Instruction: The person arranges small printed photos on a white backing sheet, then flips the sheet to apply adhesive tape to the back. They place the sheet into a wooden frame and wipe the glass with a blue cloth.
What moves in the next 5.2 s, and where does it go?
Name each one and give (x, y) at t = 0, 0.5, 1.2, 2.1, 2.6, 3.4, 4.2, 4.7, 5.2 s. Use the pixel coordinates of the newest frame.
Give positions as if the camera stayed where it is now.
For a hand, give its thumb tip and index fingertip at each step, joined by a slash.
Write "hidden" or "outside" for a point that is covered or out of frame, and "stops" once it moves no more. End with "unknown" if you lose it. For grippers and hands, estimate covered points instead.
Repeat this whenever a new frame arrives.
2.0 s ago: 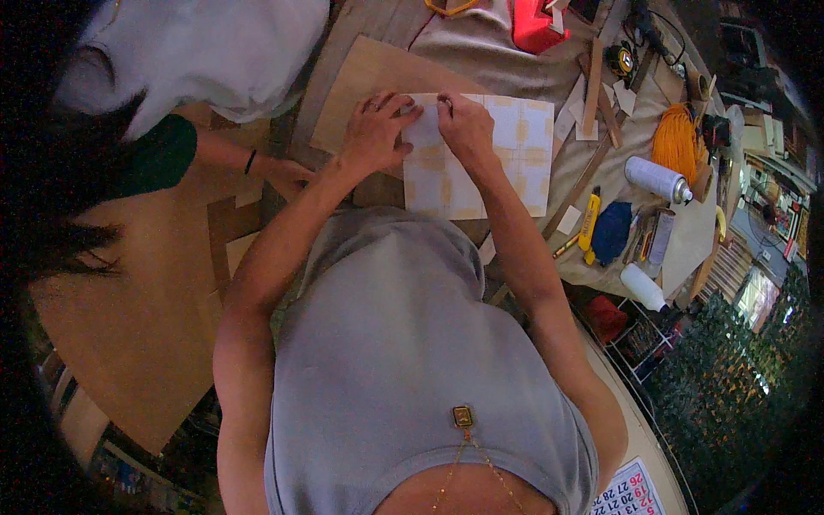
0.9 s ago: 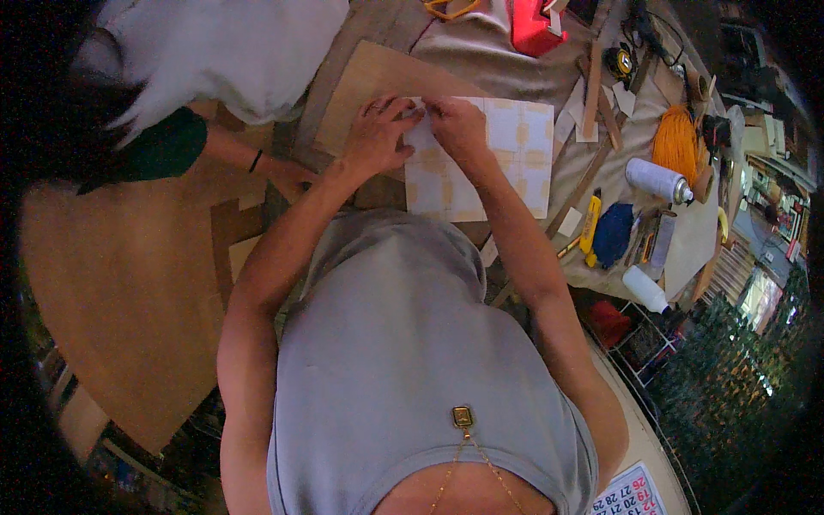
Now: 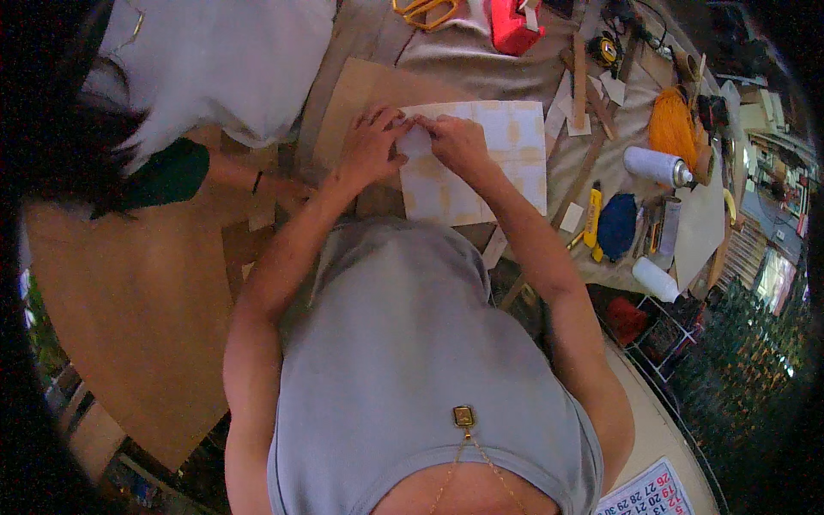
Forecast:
strip of masking tape: hidden (529, 21) (523, 67) (421, 109) stops
left hand: (399, 158)/(410, 122) (398, 155)/(417, 112) (401, 159)/(406, 110) stops
right hand: (432, 131)/(421, 118) (531, 16)/(526, 20) (509, 69)/(516, 64) (409, 141)/(434, 98) (406, 138)/(425, 97) (405, 135)/(418, 99) (401, 144)/(421, 111) (403, 142)/(421, 115) (404, 133)/(419, 116)

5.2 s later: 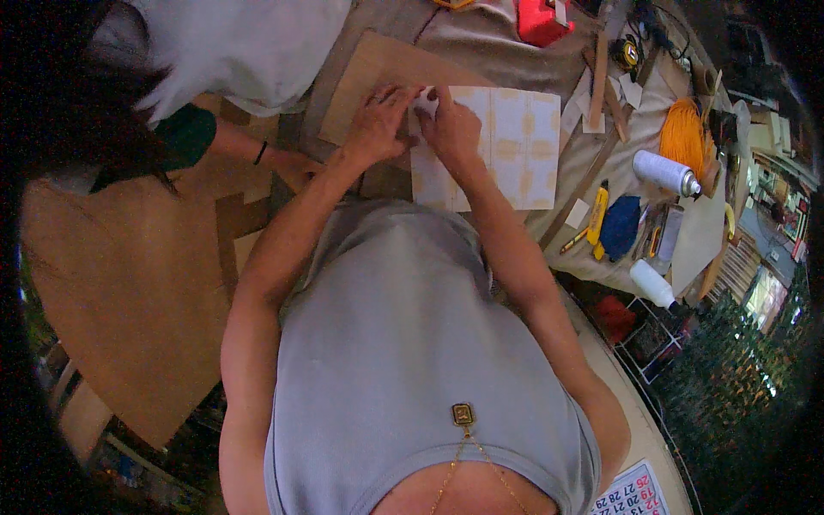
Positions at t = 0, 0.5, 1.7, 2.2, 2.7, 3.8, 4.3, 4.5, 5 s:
strip of masking tape: hidden hidden hidden hidden (561, 11) (478, 90) (476, 88) stops
left hand: (412, 136)/(419, 86) (405, 116)/(412, 90) (407, 122)/(416, 94) (414, 116)/(416, 100) (417, 119)/(415, 96) stops
right hand: (417, 113)/(434, 97) (444, 143)/(453, 135) (444, 161)/(454, 152) (495, 92)/(510, 87) (556, 8)/(549, 8) (454, 123)/(472, 94) (449, 116)/(474, 79) (448, 116)/(472, 79) (448, 126)/(452, 115)

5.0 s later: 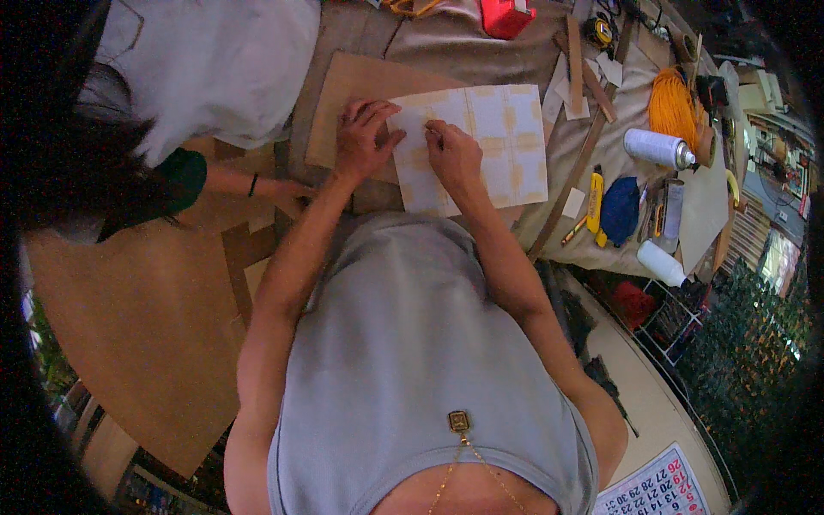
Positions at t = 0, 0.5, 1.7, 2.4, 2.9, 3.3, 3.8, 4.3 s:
white photo backing sheet: (471, 149) (470, 148) (465, 143) (486, 111) (432, 147) stops
left hand: (401, 133)/(396, 110) (401, 132)/(395, 108) (400, 154)/(376, 146) (353, 131)/(351, 117) (320, 124)/(316, 105) (408, 249)/(454, 195) (339, 297)/(355, 279) (302, 358)/(312, 356)
right hand: (430, 134)/(432, 123) (427, 127)/(425, 124) (542, 133)/(549, 126) (588, 151)/(579, 139) (535, 183)/(540, 175) (497, 370)/(543, 323) (315, 293)/(316, 293) (266, 335)/(266, 327)

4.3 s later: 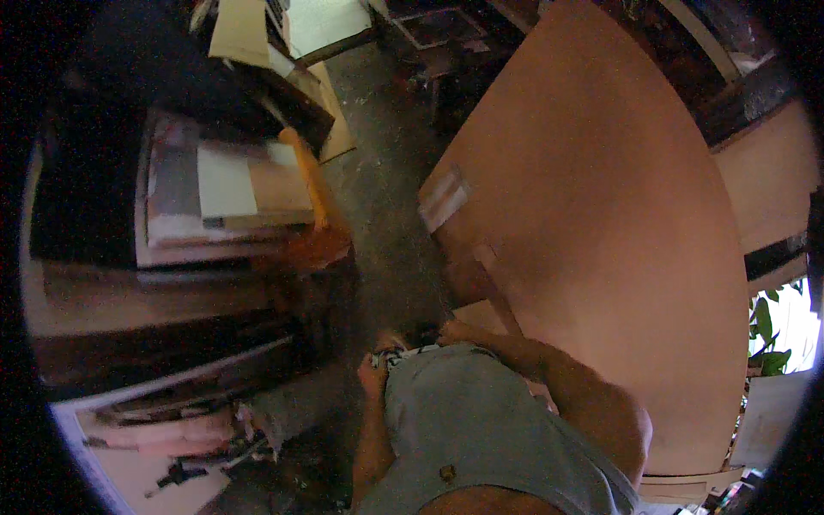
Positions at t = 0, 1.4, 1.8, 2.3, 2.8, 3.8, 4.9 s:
wooden picture frame with glass: (438, 28) (428, 40) (384, 22) (276, 171) (283, 462) outside outside
left hand: (385, 360)/(375, 358) (423, 77)/(416, 78) (386, 65)/(383, 72) (292, 182)/(293, 197) (332, 441)/(346, 449) outside outside/(359, 514)
right hand: (435, 348)/(438, 342) (470, 24)/(474, 24) (353, 76)/(354, 79) (289, 170)/(291, 170) (250, 377)/(252, 374) outside/(269, 511) (273, 510)/(270, 499)

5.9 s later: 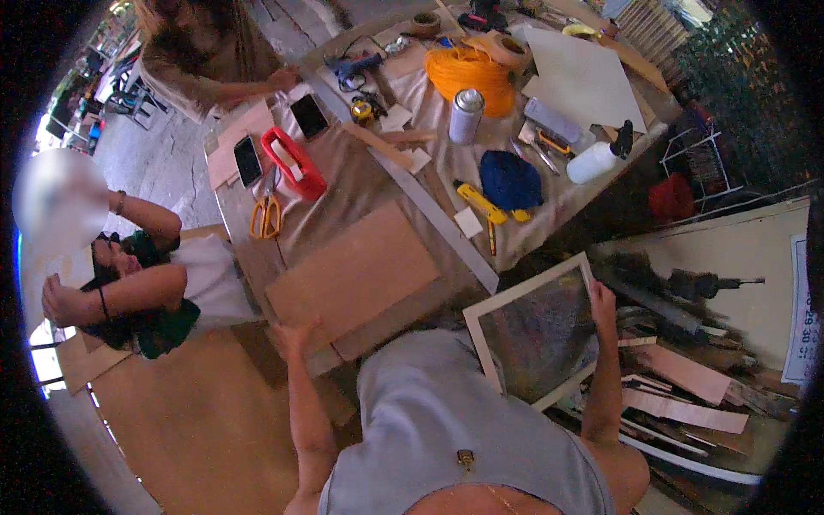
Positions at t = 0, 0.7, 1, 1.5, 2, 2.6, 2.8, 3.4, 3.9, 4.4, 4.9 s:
thin plywood board: (357, 274) (330, 337) (296, 398) (335, 153) (435, 47) (398, 81) (398, 81) (398, 81) (398, 81) (398, 81) hidden
wooden picture frame with glass: (538, 332) (525, 383) (516, 398) (521, 393) (546, 405) (543, 339) (486, 305) (313, 286) (303, 275) (308, 279) (312, 283)
blue cloth: (510, 180) (510, 180) (510, 180) (510, 180) (510, 180) (510, 180) (510, 180) (510, 180) (514, 161) (282, 230) (303, 320)
left hand: (306, 317)/(281, 318) (286, 373)/(288, 371) (250, 401)/(255, 395) (240, 236)/(247, 210) (385, 64)/(380, 63) (471, 347)/(467, 351) (419, 331)/(414, 333) (251, 271)/(237, 264) (253, 260)/(242, 254) (258, 256)/(249, 249) (264, 251)/(254, 243)
right hand: (593, 281)/(593, 284) (582, 333)/(583, 332) (577, 354)/(578, 353) (588, 360)/(585, 372) (601, 394)/(600, 398) (605, 286)/(606, 291) (548, 223)/(552, 230) (395, 234)/(401, 236) (507, 161)/(524, 149) (285, 255)/(280, 228) (308, 340)/(287, 334)

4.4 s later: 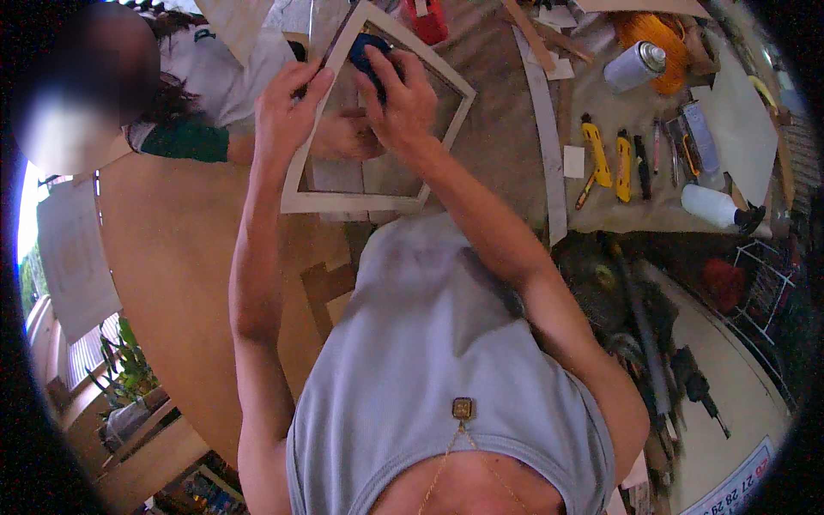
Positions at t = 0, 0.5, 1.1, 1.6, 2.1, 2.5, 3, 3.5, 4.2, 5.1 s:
blue cloth: (372, 55) (348, 164) (429, 186) (457, 119) (410, 76) (344, 197) (378, 86) (451, 128) (416, 213) (334, 139)
left hand: (327, 74)/(320, 63) (338, 71)/(329, 59) (338, 73)/(325, 59) (334, 76)/(319, 60) (332, 78)/(316, 61) (327, 80)/(315, 65) (325, 79)/(316, 60) (315, 82)/(305, 65) (315, 75)/(303, 55) (318, 71)/(307, 56)
right hand: (360, 85)/(370, 53) (342, 190)/(321, 175) (428, 207)/(406, 196) (450, 126)/(449, 105) (403, 102)/(403, 73) (340, 214)/(321, 205) (360, 54)/(368, 36) (453, 101)/(460, 96) (411, 191)/(416, 182) (336, 120)/(348, 104)

